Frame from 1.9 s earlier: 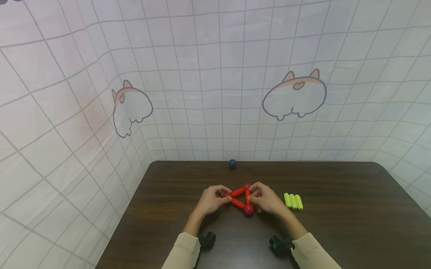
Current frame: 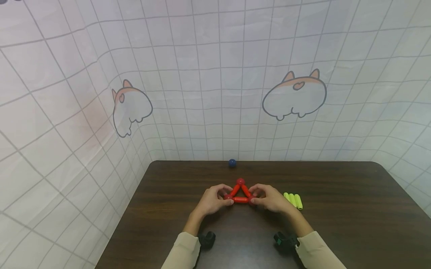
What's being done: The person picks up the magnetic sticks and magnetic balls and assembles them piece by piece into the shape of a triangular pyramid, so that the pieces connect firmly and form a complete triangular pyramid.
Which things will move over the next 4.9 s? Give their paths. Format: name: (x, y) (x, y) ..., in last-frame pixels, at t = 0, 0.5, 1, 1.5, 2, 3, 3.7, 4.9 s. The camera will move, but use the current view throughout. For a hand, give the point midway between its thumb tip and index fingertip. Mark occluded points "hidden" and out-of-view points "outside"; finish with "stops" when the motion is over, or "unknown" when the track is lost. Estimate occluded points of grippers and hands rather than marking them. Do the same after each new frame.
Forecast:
yellow-green magnetic stick: (298, 201) (298, 201) (298, 201) (298, 201) (300, 201) (302, 194) (285, 191) (253, 190)
right hand: (248, 194) (260, 183) (289, 180) (294, 192) (294, 194) (296, 188) (281, 186) (250, 186)

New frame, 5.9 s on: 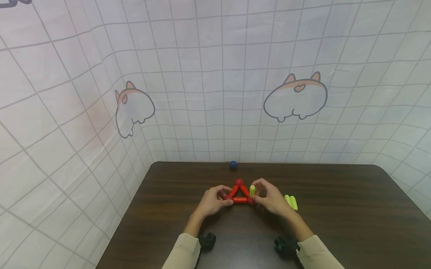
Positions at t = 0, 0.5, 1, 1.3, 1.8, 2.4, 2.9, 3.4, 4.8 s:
red magnetic triangle base: (240, 194) (241, 196) (240, 200) (241, 205) (240, 206) (242, 196) stops
yellow-green magnetic stick: (253, 191) (253, 196) (247, 204) (242, 210) (238, 211) (233, 196) (230, 195) stops
right hand: (250, 190) (250, 199) (249, 200) (250, 195) (250, 200) (253, 196) (261, 187) (288, 190) (291, 192)

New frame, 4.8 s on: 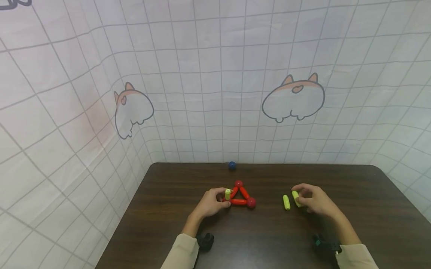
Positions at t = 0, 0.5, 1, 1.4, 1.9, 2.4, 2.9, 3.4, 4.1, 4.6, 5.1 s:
red magnetic triangle base: (240, 196) (240, 196) (240, 196) (240, 196) (240, 196) (240, 196) (239, 196) (239, 198) (240, 205) (240, 208) (242, 202)
yellow-green magnetic stick: (228, 194) (228, 194) (228, 194) (228, 194) (228, 194) (228, 194) (227, 194) (226, 192) (226, 193) (229, 192) (235, 183)
yellow-green magnetic stick: (296, 199) (288, 192) (270, 193) (258, 192) (252, 193) (250, 194) (250, 195) (248, 198) (242, 209) (239, 212) (237, 203)
right hand: (290, 192) (283, 187) (266, 188) (255, 188) (249, 190) (247, 190) (247, 192) (247, 199) (249, 196) (250, 199) (253, 197)

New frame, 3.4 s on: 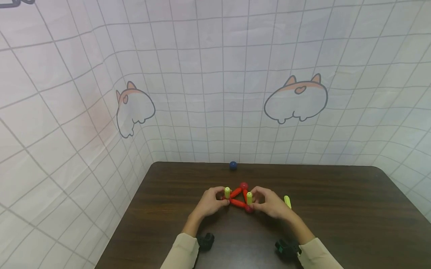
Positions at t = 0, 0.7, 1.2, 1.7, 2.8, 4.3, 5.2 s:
red magnetic triangle base: (240, 198) (241, 206) (241, 208) (243, 202) (243, 198) stops
yellow-green magnetic stick: (227, 193) (227, 193) (230, 193) (236, 184) (239, 179) stops
yellow-green magnetic stick: (249, 199) (243, 209) (240, 213) (238, 203) (233, 197) stops
yellow-green magnetic stick: (288, 202) (288, 202) (288, 202) (288, 202) (288, 202) (276, 195) (264, 193)
right hand: (248, 199) (250, 196) (251, 200) (254, 198) (279, 188) (272, 190) (259, 190)

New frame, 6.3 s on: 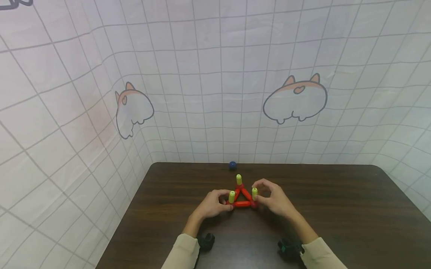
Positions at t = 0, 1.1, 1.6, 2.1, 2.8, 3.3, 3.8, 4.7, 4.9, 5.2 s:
red magnetic triangle base: (242, 199) (242, 199) (243, 199) (243, 199) (243, 199) (243, 201) (244, 205) (244, 210) stops
yellow-green magnetic stick: (239, 180) (240, 180) (242, 179) (242, 180) (243, 180) (245, 181) (249, 187) (252, 198) stops
yellow-green magnetic stick: (255, 194) (252, 195) (251, 195) (250, 195) (250, 195) (250, 198) (248, 204) (244, 211) stops
right hand: (251, 191) (250, 195) (250, 196) (249, 196) (249, 196) (249, 199) (253, 196) (249, 196) stops

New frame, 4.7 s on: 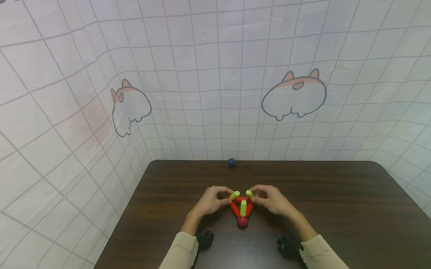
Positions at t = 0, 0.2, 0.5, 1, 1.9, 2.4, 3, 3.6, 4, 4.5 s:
red magnetic triangle base: (242, 207) (242, 207) (241, 207) (241, 207) (239, 202) (238, 201) (237, 197) (247, 197) (253, 196) (255, 197)
yellow-green magnetic stick: (251, 195) (250, 195) (249, 195) (249, 195) (248, 193) (246, 193) (245, 191) (256, 192) (262, 192) (263, 192)
yellow-green magnetic stick: (234, 195) (234, 195) (234, 195) (234, 194) (234, 188) (233, 187) (235, 183) (246, 183) (252, 183) (253, 183)
yellow-green magnetic stick: (243, 208) (243, 208) (242, 208) (241, 207) (235, 200) (233, 199) (231, 195) (241, 195) (248, 194) (249, 195)
left hand: (232, 195) (233, 195) (233, 195) (232, 194) (229, 193) (231, 198) (229, 196) (225, 171) (229, 163) (234, 163)
right hand: (248, 194) (248, 195) (248, 195) (249, 195) (250, 195) (248, 196) (247, 196) (256, 197) (263, 197) (265, 197)

